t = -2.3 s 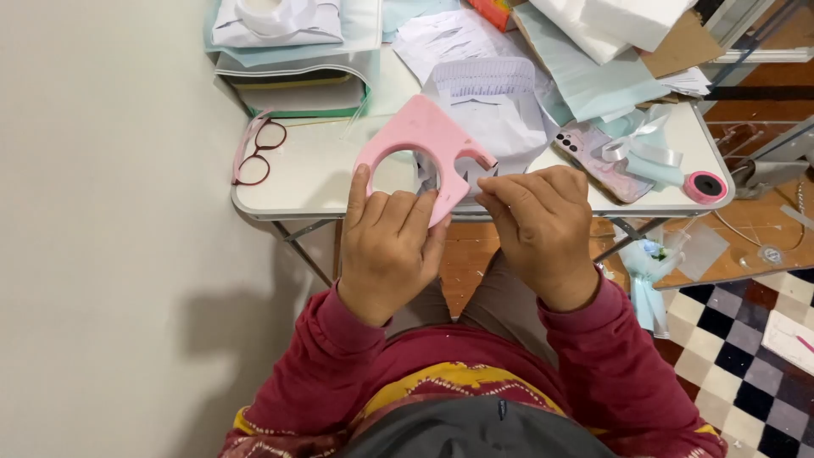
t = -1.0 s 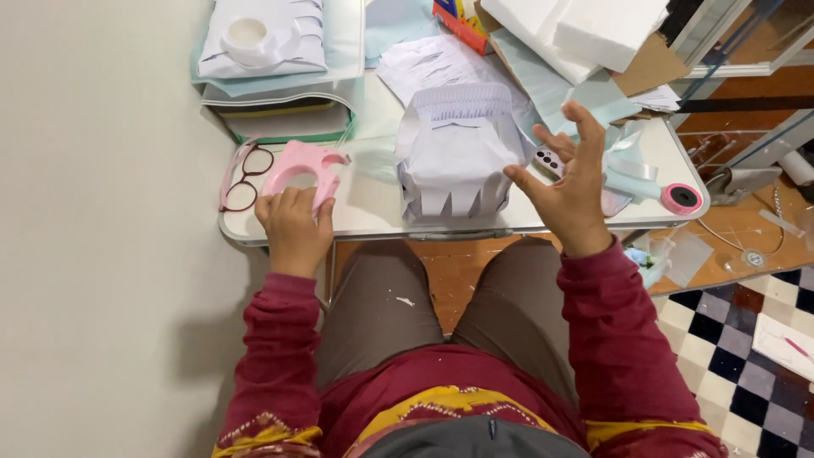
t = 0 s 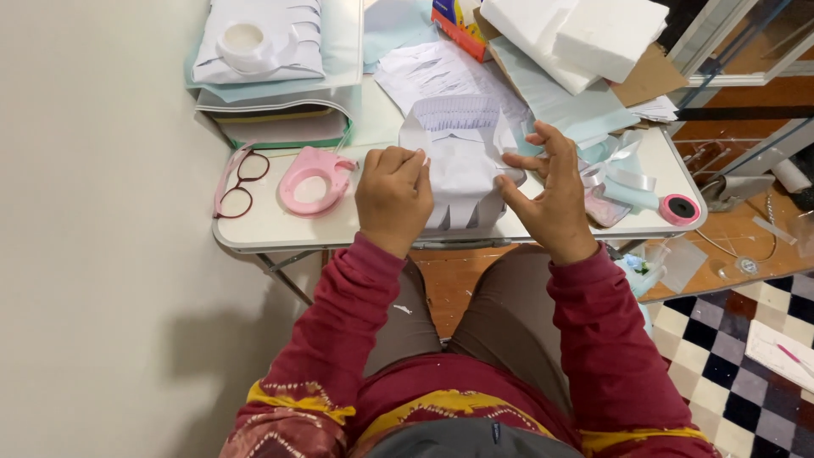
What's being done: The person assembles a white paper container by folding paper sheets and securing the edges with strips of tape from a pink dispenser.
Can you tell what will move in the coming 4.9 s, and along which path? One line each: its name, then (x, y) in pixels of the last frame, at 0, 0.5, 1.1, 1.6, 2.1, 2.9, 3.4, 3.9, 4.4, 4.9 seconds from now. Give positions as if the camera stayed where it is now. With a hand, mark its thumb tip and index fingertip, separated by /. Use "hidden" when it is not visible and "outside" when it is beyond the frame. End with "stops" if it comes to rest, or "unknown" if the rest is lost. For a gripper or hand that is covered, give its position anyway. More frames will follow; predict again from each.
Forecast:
pink tape dispenser: (315, 179) (315, 179) (315, 179) (315, 179) (315, 179) (315, 179) (315, 179) (313, 180) (368, 190) (403, 202)
white paper container: (459, 163) (457, 167) (444, 184) (432, 183) (436, 184) (443, 173) (463, 165) stops
left hand: (425, 161)/(424, 156) (443, 193)/(430, 167) (434, 190)/(426, 166) (435, 189)/(425, 167) (438, 187)/(426, 165) (431, 190)/(425, 168) (379, 186)/(364, 153) (332, 205)/(320, 200) (387, 240)/(374, 244) (425, 257)/(404, 246)
right hand: (501, 179)/(539, 123) (496, 181)/(527, 122) (433, 143)/(408, 104) (423, 153)/(415, 125) (423, 151)/(436, 113) (426, 141)/(439, 109) (559, 149)/(578, 147) (573, 185)/(588, 184) (428, 268)/(455, 216) (459, 241)/(456, 229)

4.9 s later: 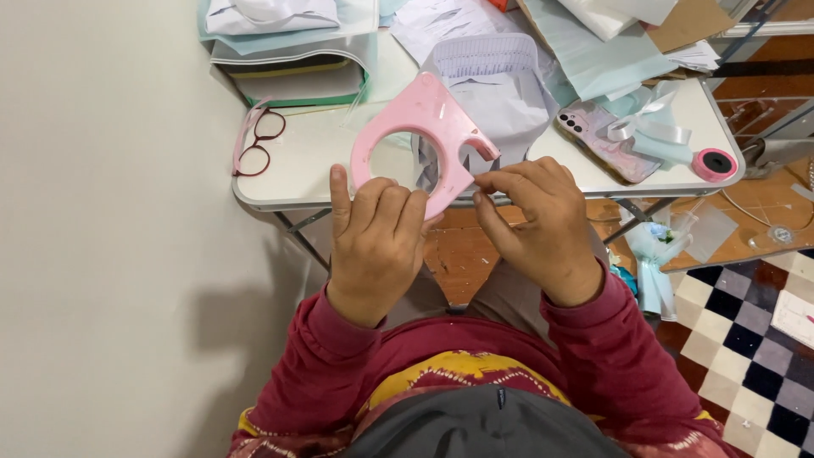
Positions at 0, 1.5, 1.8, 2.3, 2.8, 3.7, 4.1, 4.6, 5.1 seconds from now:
pink tape dispenser: (420, 142) (406, 137) (322, 143) (322, 152) stops
white paper container: (493, 102) (493, 102) (493, 102) (493, 102) (493, 102) (493, 102) (474, 103) (467, 106) (470, 99)
left hand: (442, 205)/(420, 193) (397, 204)/(398, 188) (339, 174)/(326, 173) (447, 159)/(436, 115) (513, 180)/(508, 193) (540, 194)/(479, 133) (519, 154)/(528, 109) (506, 150)/(524, 118) (498, 152)/(520, 121)
right hand: (477, 188)/(474, 174) (595, 128)/(630, 113) (672, 116)/(640, 84) (658, 151)/(595, 106) (548, 184)/(561, 130) (566, 170)/(576, 167) (529, 99)/(593, 41) (522, 103)/(535, 68) (522, 113)/(531, 68)

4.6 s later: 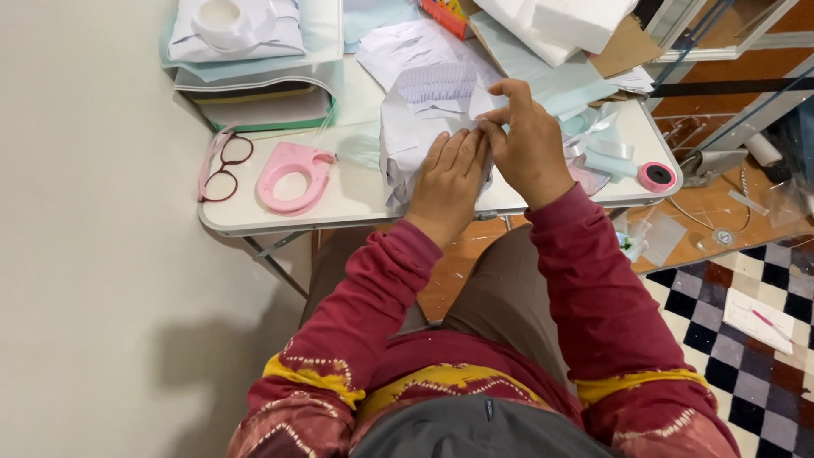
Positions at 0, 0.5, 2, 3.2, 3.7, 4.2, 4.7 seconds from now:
white paper container: (434, 130) (436, 123) (433, 131) (441, 140) (440, 146) stops
left hand: (472, 170)/(487, 140) (465, 172)/(484, 143) (485, 176)/(489, 139) (397, 105)/(404, 103) (396, 111)/(406, 100) (432, 117)/(420, 109) (425, 113)/(427, 107)
right hand: (485, 126)/(494, 95) (484, 136)/(491, 95) (463, 116)/(489, 77) (463, 107)/(465, 81) (469, 104)/(473, 99) (481, 95)/(474, 95) (493, 99)/(483, 119)

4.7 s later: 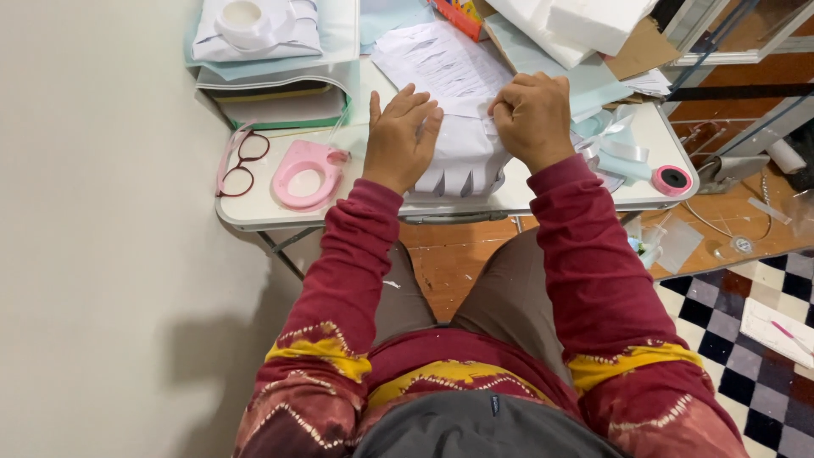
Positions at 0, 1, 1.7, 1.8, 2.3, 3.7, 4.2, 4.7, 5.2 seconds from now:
pink tape dispenser: (308, 173) (308, 173) (308, 173) (308, 173) (308, 173) (308, 173) (308, 173) (309, 161) (316, 159)
white paper container: (458, 148) (462, 141) (465, 145) (461, 146) (464, 148) (454, 144) (464, 153) (428, 150) (428, 150)
left hand: (438, 114)/(439, 108) (426, 123)/(430, 113) (420, 122)/(429, 114) (421, 121)/(429, 114) (424, 118)/(432, 109) (429, 123)/(425, 107) (451, 140)/(443, 116) (348, 167)/(337, 166) (345, 197)/(335, 190)
right hand: (506, 101)/(495, 120) (510, 110)/(497, 121) (511, 107)/(498, 120) (510, 108)/(498, 121) (529, 110)/(508, 98) (463, 129)/(475, 103) (463, 134)/(464, 116) (498, 114)/(504, 84) (432, 167)/(445, 127)

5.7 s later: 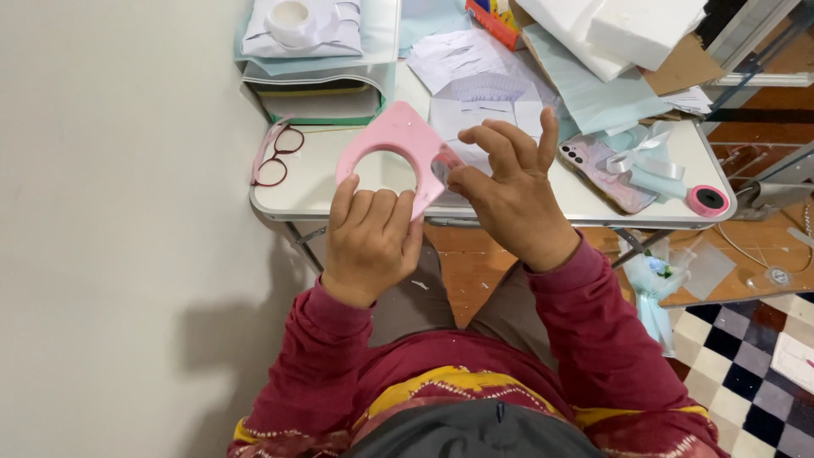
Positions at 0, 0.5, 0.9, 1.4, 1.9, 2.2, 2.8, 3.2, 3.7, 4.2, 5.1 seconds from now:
pink tape dispenser: (396, 158) (412, 159) (439, 170) (346, 154) stops
white paper container: (481, 122) (481, 122) (481, 122) (495, 135) (501, 153) (495, 151) (491, 150) (491, 152) (494, 153) (493, 150) (479, 148)
left hand: (417, 210)/(408, 199) (416, 213)/(416, 208) (427, 219)/(432, 216) (357, 181)/(349, 170) (513, 123)/(516, 85) (511, 132)/(510, 118) (508, 131)/(504, 123) (507, 129)/(505, 119) (507, 130)/(507, 119) (507, 130)/(506, 119) (408, 102)/(413, 74)
right hand: (449, 163)/(461, 185) (504, 149)/(510, 176) (557, 126)/(564, 124) (529, 119)/(545, 73) (534, 127)/(549, 85) (532, 123)/(553, 75) (538, 107)/(539, 114) (523, 113)/(534, 128) (524, 123)/(535, 91) (514, 127)/(551, 99) (587, 169)/(594, 155)

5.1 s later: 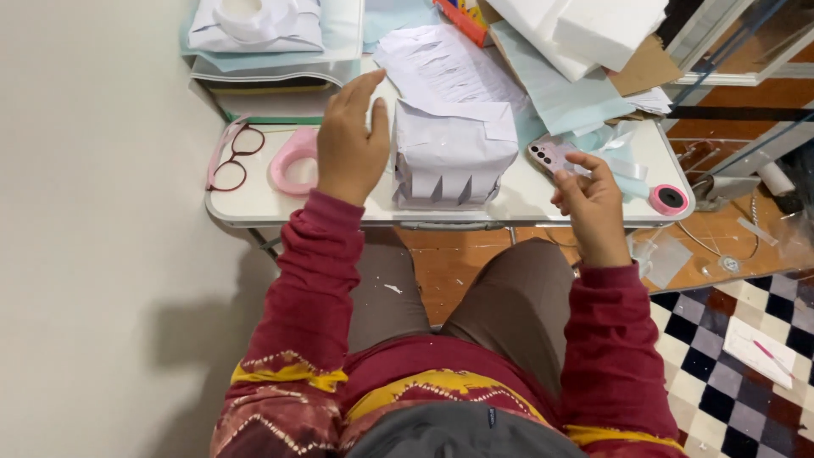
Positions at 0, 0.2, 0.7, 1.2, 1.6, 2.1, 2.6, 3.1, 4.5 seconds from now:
pink tape dispenser: (295, 162) (305, 147) (304, 146) (411, 149) (430, 157) (440, 172) (385, 170) (300, 168) (288, 177)
left hand: (377, 103)/(382, 73) (333, 160)/(318, 138) (322, 178)/(314, 174) (398, 197)/(410, 195) (422, 202)/(427, 201) (420, 221)/(432, 211) (375, 224)/(380, 207) (320, 204)/(301, 173) (431, 167)/(415, 116)
right hand: (560, 172)/(567, 158) (581, 181)/(587, 172) (549, 189)/(557, 174) (462, 203)/(472, 184) (468, 204)/(485, 221) (512, 196)/(524, 213) (584, 165)/(589, 160) (540, 162)/(538, 154) (426, 115)/(428, 82)

